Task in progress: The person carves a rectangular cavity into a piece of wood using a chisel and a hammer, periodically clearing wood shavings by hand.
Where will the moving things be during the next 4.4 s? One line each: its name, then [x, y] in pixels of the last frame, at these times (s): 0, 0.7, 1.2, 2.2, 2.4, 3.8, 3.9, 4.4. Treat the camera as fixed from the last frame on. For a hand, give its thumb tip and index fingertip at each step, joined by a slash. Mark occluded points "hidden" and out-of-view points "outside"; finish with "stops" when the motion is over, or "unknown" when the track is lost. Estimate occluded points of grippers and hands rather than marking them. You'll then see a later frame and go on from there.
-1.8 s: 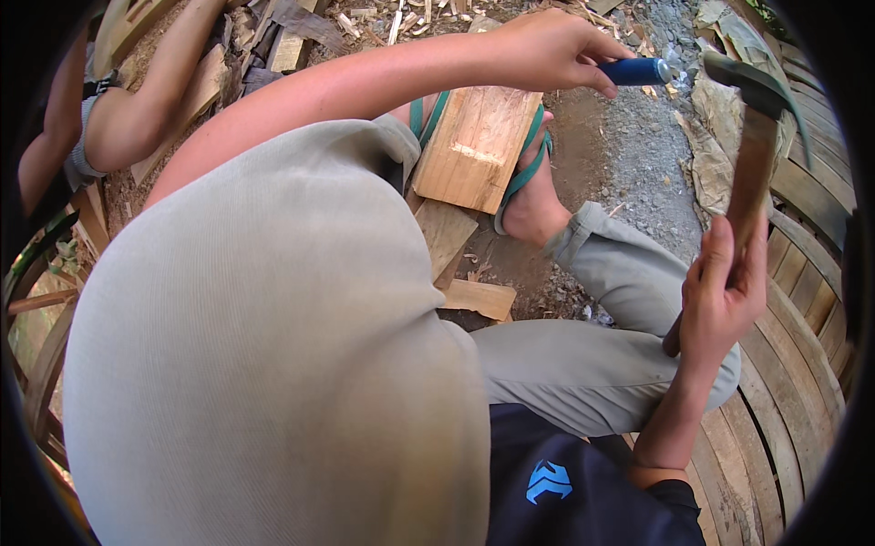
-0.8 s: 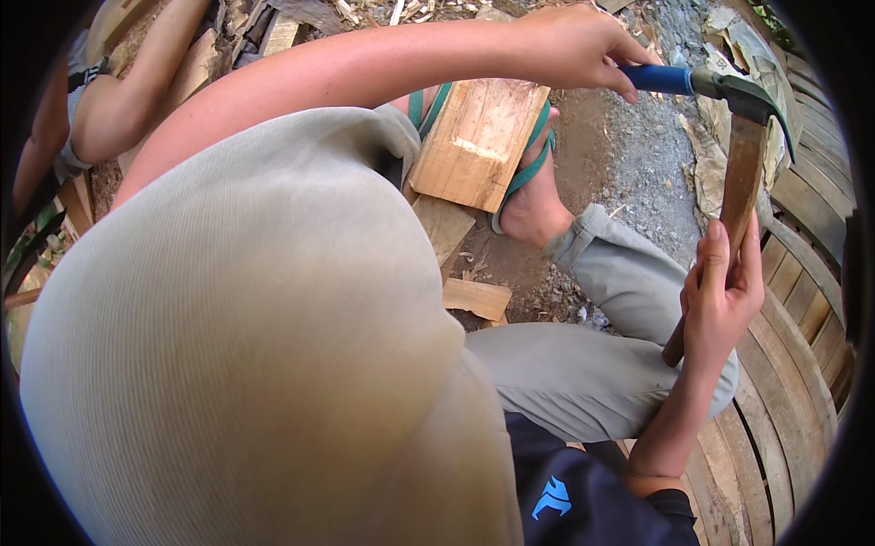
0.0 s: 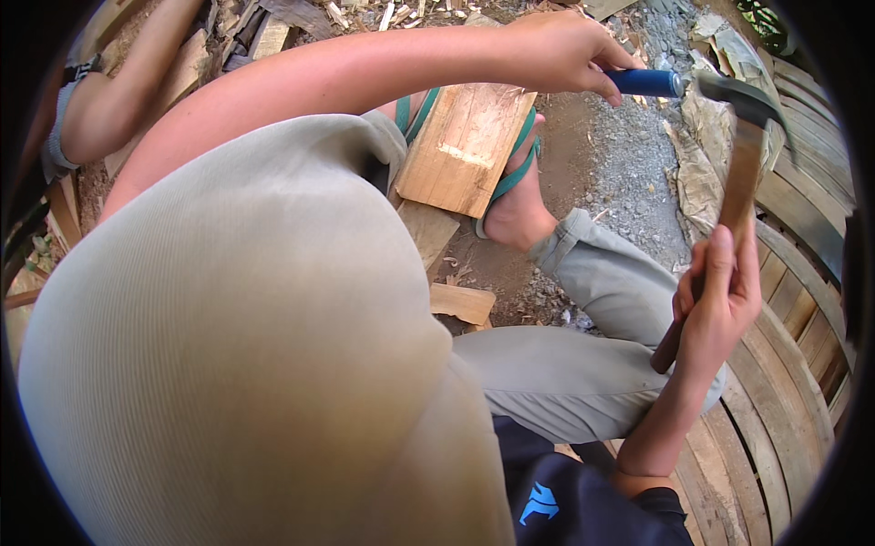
blue-handled chisel: [618, 82] [619, 75] [615, 74] [607, 78] [605, 70] [587, 16] [577, 17] [570, 20]
claw hammer with wooden handle: [737, 202] [720, 204] [720, 198] [737, 201] [712, 197] [750, 224] stops
left hand: [615, 104]/[635, 78] [614, 99]/[636, 73] [614, 98]/[632, 74] [608, 97]/[633, 74] [609, 94]/[629, 74] [588, 29]/[603, 13] [577, 26]/[593, 13] [571, 28]/[583, 11]
right hand: [721, 231]/[732, 201] [716, 223]/[730, 196] [722, 225]/[732, 196] [716, 218]/[723, 190] [704, 218]/[713, 190] [755, 228]/[740, 196] [755, 228]/[740, 195] [748, 226]/[737, 191]

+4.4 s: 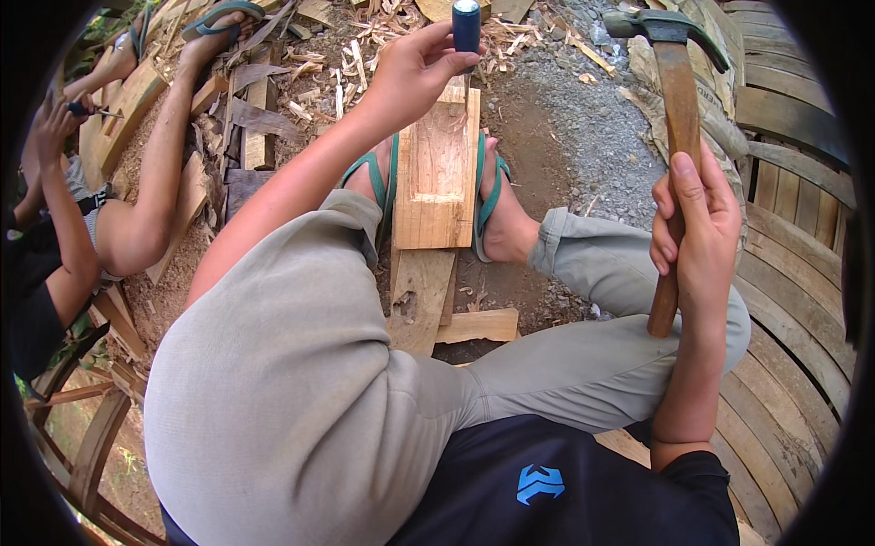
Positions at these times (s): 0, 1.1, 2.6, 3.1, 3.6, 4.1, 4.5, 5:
blue-handled chisel: [466, 49] [494, 61] [442, 49] [439, 47] [436, 45] [434, 49] [403, 64] [387, 88]
claw hammer with wooden handle: [684, 150] [624, 119] [658, 55] [656, 69] [664, 75] [659, 78] [657, 82] [571, 55]
left hand: [469, 57]/[474, 34] [506, 74]/[509, 37] [449, 34]/[440, 13] [449, 28]/[443, 9] [433, 26]/[424, 12] [434, 27]/[421, 11] [393, 44]/[381, 38] [375, 76]/[363, 79]
right hand: [682, 156]/[669, 126] [618, 143]/[631, 102] outside outside outside outside outside/[575, 1] [507, 20]/[508, 30]

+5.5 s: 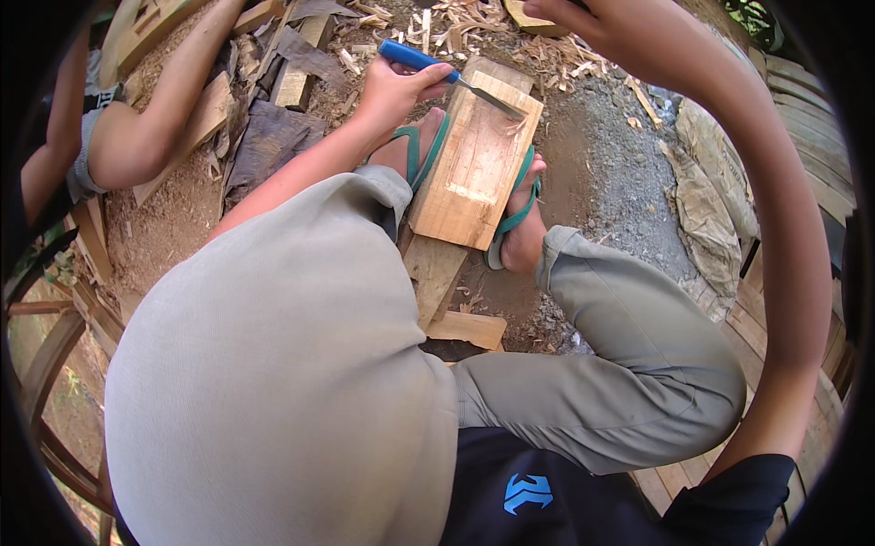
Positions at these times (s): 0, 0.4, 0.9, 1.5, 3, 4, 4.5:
blue-handled chisel: [453, 76] [440, 92] [430, 83] [424, 86] [449, 83] [450, 86] [457, 86]
claw hammer with wooden handle: [574, 5] [560, 42] [592, 186] [577, 177] [655, 71] [649, 65] [337, 13]
left hand: [446, 67]/[431, 66] [431, 86]/[417, 84] [417, 77]/[407, 75] [412, 81]/[404, 78] [440, 73]/[434, 75] [441, 78]/[435, 81] [445, 78]/[439, 82]
right hand: [540, 6]/outside [583, 72]/[582, 43] [554, 219]/[588, 188] [555, 181]/[580, 174] [628, 77]/[633, 78] [621, 77]/[624, 75] [419, 2]/outside

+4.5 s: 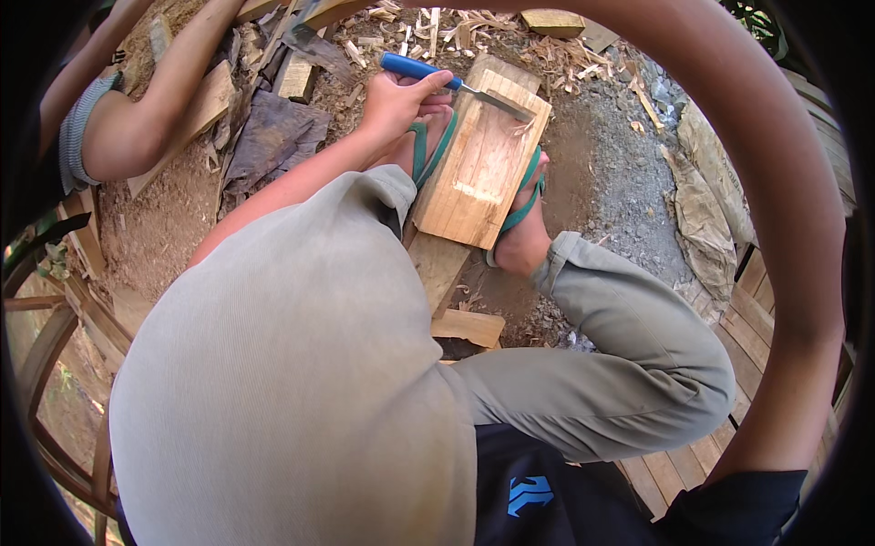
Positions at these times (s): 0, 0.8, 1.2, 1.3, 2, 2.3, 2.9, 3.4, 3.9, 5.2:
blue-handled chisel: [457, 83] [454, 78] [454, 77] [456, 76] [455, 77] [457, 78] [458, 80] [461, 79] [460, 80] [473, 36]
claw hammer with wooden handle: [342, 8] [366, 24] [376, 31] [379, 33] hidden hidden [382, 42] [390, 39] [552, 26] [607, 134]
left hand: [445, 75]/[438, 80] [447, 70]/[439, 76] [448, 68]/[441, 76] [449, 69]/[442, 76] [449, 70]/[442, 76] [449, 68]/[443, 77] [450, 70]/[444, 79] [450, 73]/[444, 81] [454, 71]/[445, 78] [457, 16]/[460, 20]
right hand: outside outside outside outside outside outside [446, 8]/[437, 3] [452, 18]/[440, 13] [553, 55]/[550, 22] [604, 156]/[596, 116]

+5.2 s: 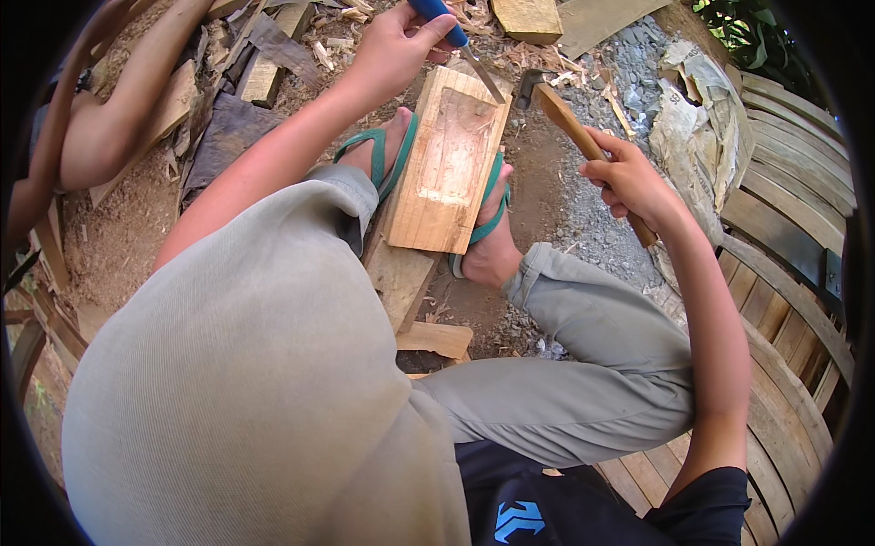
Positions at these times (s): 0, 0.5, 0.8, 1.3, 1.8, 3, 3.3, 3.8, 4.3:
blue-handled chisel: [458, 40] [452, 46] [419, 30] [397, 6] [394, 8] [436, 48] [428, 47] [440, 44] [453, 40]
claw hammer with wooden handle: [588, 147] [600, 142] [570, 140] [547, 165] [575, 127] [646, 109] [650, 37] outside hidden
left hand: [445, 17]/[447, 22] [437, 25]/[440, 29] [387, 10]/[393, 15] outside outside [428, 31]/[425, 32] [416, 33]/[413, 38] [432, 31]/[427, 39] [441, 14]/[438, 23]
right hand: [584, 170]/[577, 128] [594, 164]/[590, 121] [577, 150]/[571, 128] [557, 170]/[542, 159] [595, 143]/[593, 116] [661, 128]/[652, 105] [599, 12]/outside outside outside

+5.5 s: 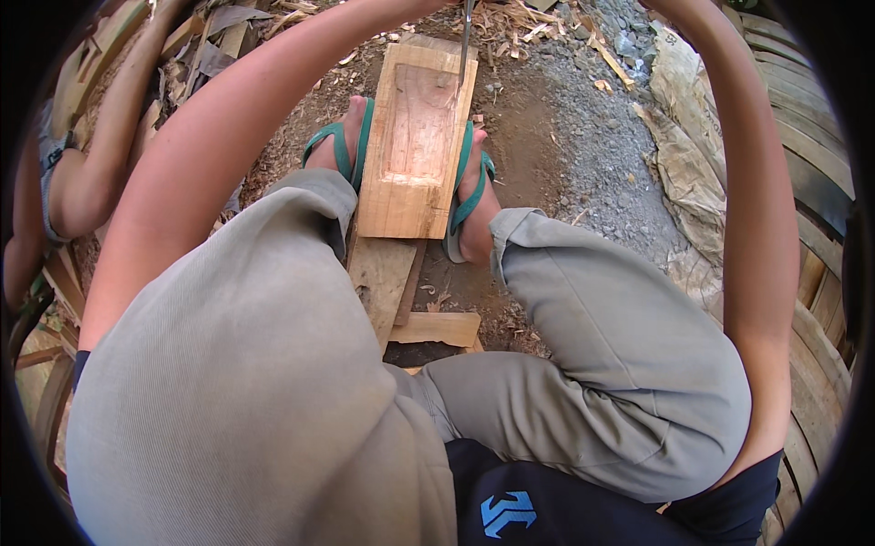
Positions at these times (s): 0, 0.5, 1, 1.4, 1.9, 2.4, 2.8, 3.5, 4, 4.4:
blue-handled chisel: [469, 11] [468, 12] [466, 14] [460, 14] [452, 16] [452, 24] [449, 19] [451, 16] [461, 23] [456, 23]
left hand: outside outside outside outside outside [454, 11]/outside outside outside outside outside

